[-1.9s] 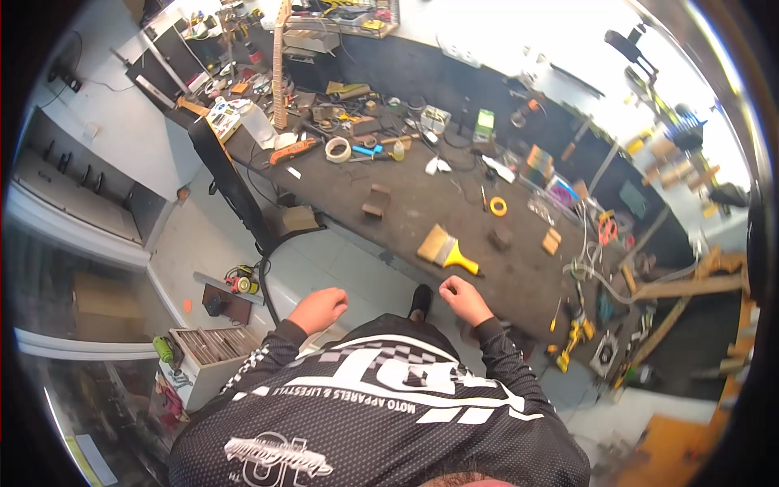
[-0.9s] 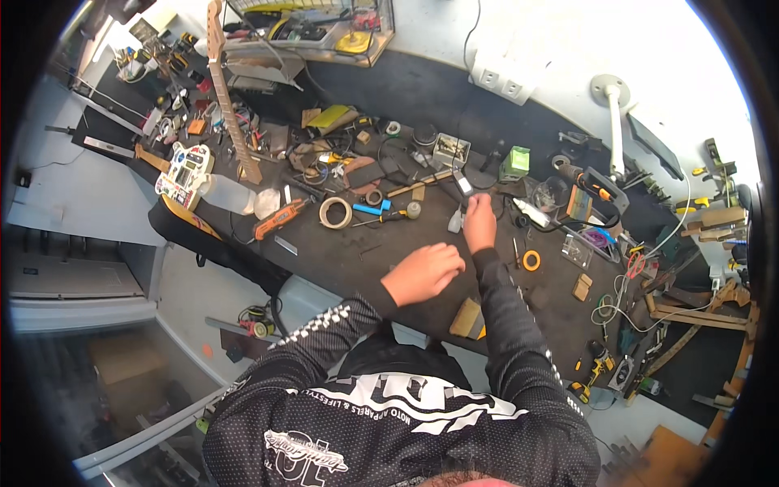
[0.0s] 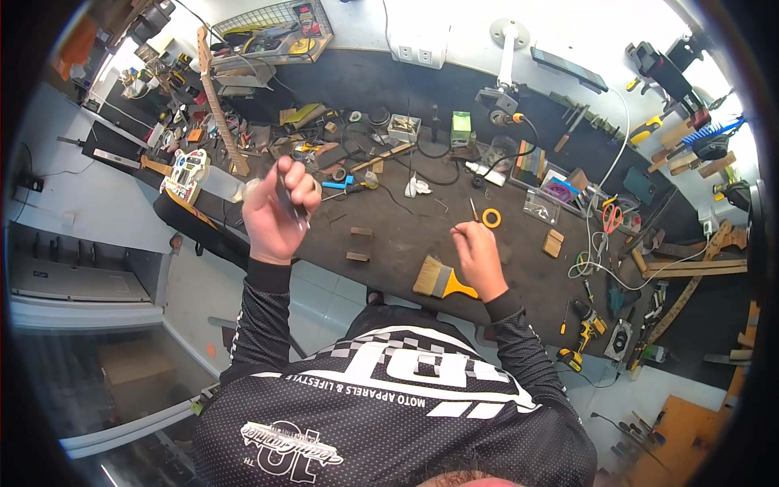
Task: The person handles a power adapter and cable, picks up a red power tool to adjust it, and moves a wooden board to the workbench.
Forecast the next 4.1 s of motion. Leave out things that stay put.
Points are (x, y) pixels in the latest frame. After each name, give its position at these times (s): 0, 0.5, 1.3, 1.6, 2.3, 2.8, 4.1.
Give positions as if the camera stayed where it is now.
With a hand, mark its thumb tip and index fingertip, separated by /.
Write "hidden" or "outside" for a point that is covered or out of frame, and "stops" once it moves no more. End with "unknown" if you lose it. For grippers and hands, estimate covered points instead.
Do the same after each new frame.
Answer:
left hand: (272, 172)/(284, 168) (275, 196)/(298, 153) (440, 285)/(453, 282) (453, 303)/(460, 305) (447, 326)/(469, 331) (401, 275)/(426, 271) (309, 253)/(324, 244)
right hand: (457, 237)/(459, 232) (453, 248)/(454, 244) (440, 282)/(458, 241) (462, 301)/(463, 289) (465, 335)/(490, 320) (481, 233)/(488, 223) outside

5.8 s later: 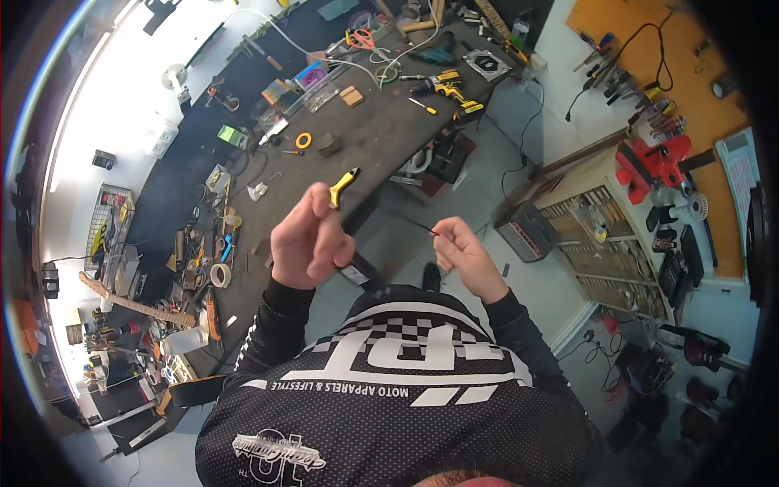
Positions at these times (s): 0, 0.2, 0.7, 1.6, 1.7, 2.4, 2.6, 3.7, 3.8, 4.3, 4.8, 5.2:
black power adapter with cable: (362, 274) (377, 269) (392, 278) (402, 285) (401, 276) (381, 238) (378, 226) (406, 252) (413, 249) (550, 256) (628, 268) (637, 255)
left hand: (304, 200)/(322, 203) (356, 195)/(379, 169) (371, 220)/(394, 196) (395, 239)/(421, 230) (381, 226)/(407, 210) (357, 174)/(396, 163) (390, 191)/(415, 173) (446, 248)/(436, 257) (460, 229)/(451, 245) (587, 222)/(578, 236) (641, 241)/(638, 253) (640, 248)/(636, 248)
right hand: (429, 252)/(424, 253) (429, 287)/(428, 280) (439, 252)/(436, 252) (444, 234)/(442, 237) (437, 246)/(436, 248) (412, 253)/(416, 254) (389, 277)/(399, 276) (476, 257)/(473, 252) (489, 253)/(488, 246) (584, 229)/(582, 223) (639, 256)/(634, 250) (638, 258)/(630, 254)

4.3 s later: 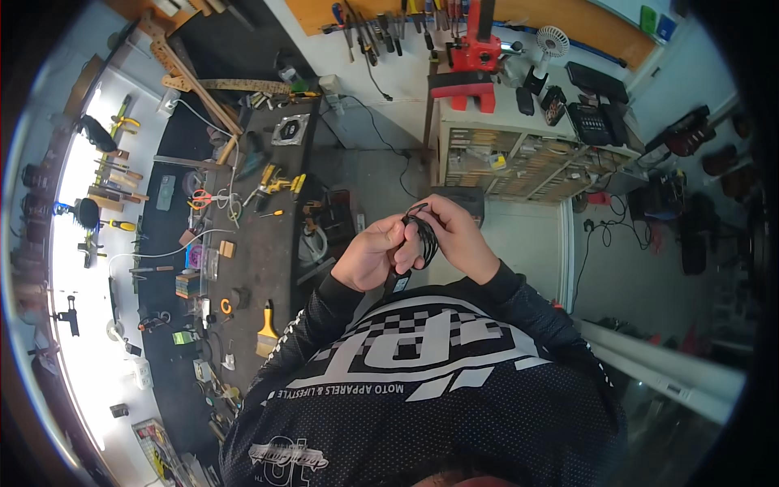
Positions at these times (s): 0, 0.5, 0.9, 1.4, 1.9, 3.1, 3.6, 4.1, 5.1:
black power adapter with cable: (399, 279) (514, 190) (520, 163) (519, 156) (531, 153) (536, 173) (537, 171) (544, 150) (611, 106)
left hand: (401, 220)/(407, 239) (501, 154)/(511, 167) (512, 156)/(511, 160) (512, 143)/(506, 142) (521, 147)/(516, 143) (526, 141)/(532, 142) (522, 137)/(530, 137) (537, 141)/(539, 140) (562, 165)/(557, 167)
right hand: (421, 216)/(417, 212) (519, 164)/(509, 165) (517, 170)/(511, 170) (530, 172)/(518, 182) (557, 178)/(527, 168) (547, 141)/(534, 143) (542, 154)/(534, 151) (546, 164)/(535, 149) (617, 116)/(615, 115)

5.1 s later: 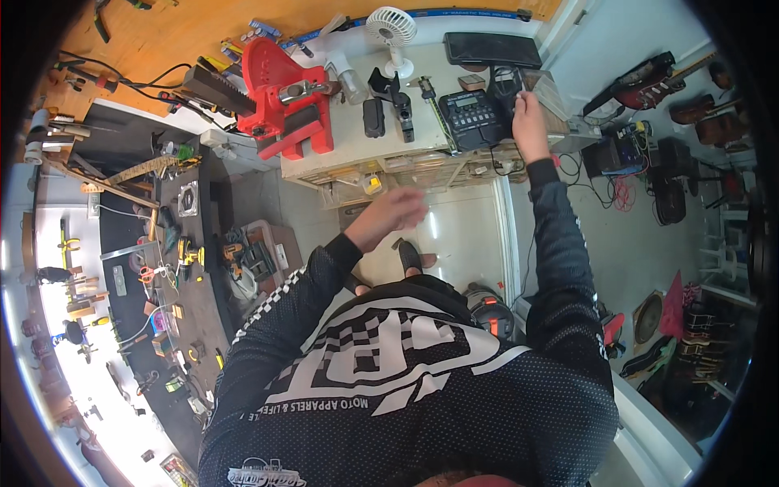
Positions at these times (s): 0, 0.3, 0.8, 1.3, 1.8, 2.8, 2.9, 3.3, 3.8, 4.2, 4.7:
small black and silver screwdriver: hidden hidden hidden hidden hidden (180, 267) (180, 267) (180, 267) (176, 269) (135, 266) (77, 244)
left hand: (417, 201)/(422, 197) (375, 252)/(380, 252) (356, 272)/(356, 268) (355, 280)/(354, 276) (351, 298)/(349, 294) (291, 370)/(288, 366) (285, 374)/(284, 370) (257, 365)/(256, 361) (216, 342)/(215, 338) (216, 338)/(217, 333) (230, 362)/(233, 361)
right hand: (518, 97)/(518, 95) (508, 88)/(513, 82) (488, 148)/(470, 118) (484, 139)/(467, 108) (500, 133)/(474, 106) (281, 283)/(274, 278) (267, 292)/(264, 290) (199, 283)/(196, 283) (184, 263)/(179, 262) (141, 263)/(140, 259) (82, 246)/(80, 240)

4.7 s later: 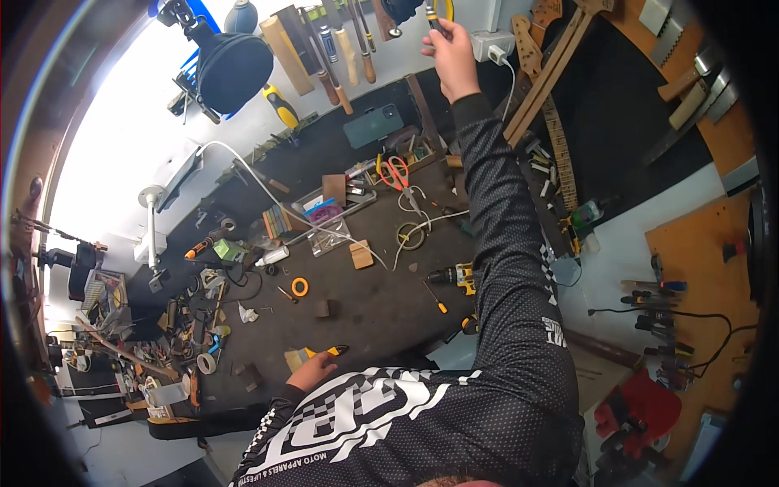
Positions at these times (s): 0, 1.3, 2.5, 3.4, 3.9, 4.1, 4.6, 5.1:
thin yellowish tape roll: (410, 235) (410, 235) (410, 235) (404, 234) (412, 300) (418, 309) hidden hidden
white charging cable: (393, 262) (393, 262) (393, 262) (393, 262) (412, 280) (410, 277) (385, 246) (385, 246)
left hand: (336, 367)/(333, 360) (348, 361)/(345, 351) (347, 370)/(342, 362) (356, 375)/(353, 366) (388, 308)/(382, 271) (395, 295)/(409, 275) (354, 278)/(361, 260) (364, 321)/(372, 316)
right hand: (432, 32)/(436, 23) (438, 312)/(441, 306) (415, 40)/(419, 31) (418, 251)/(412, 241) (407, 280)/(411, 278) (425, 294)/(427, 290) unknown

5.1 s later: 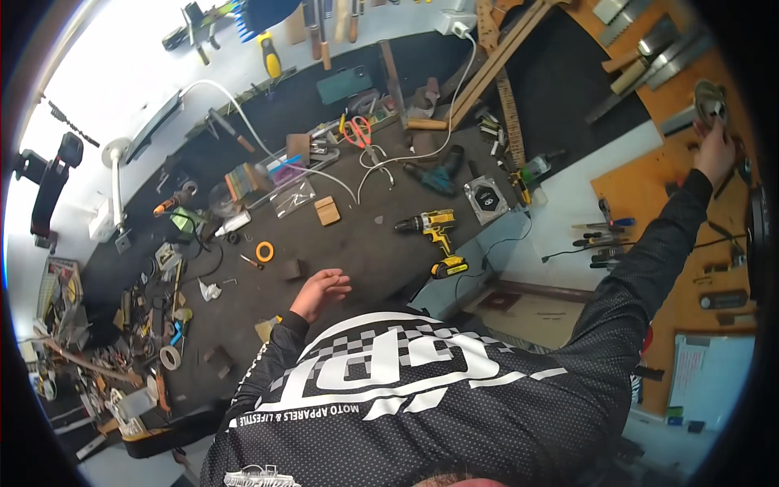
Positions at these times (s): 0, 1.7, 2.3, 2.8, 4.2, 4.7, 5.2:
small wooden-handled craft knife: (251, 262) (251, 262) (251, 262) (252, 251) (231, 362) (283, 387) (353, 386)
left hand: (335, 275)/(340, 271) (311, 299)/(311, 294) (311, 349)/(304, 333) (300, 350)/(296, 340) (239, 362)/(243, 359) (288, 387)/(287, 378) (341, 400)/(335, 395)
right hand: (715, 114)/(711, 113) (600, 102)/(608, 95) (283, 281)/(278, 267) (260, 250)/(262, 246) (241, 349)/(245, 348) (291, 369)/(294, 369) (357, 377)/(345, 377)

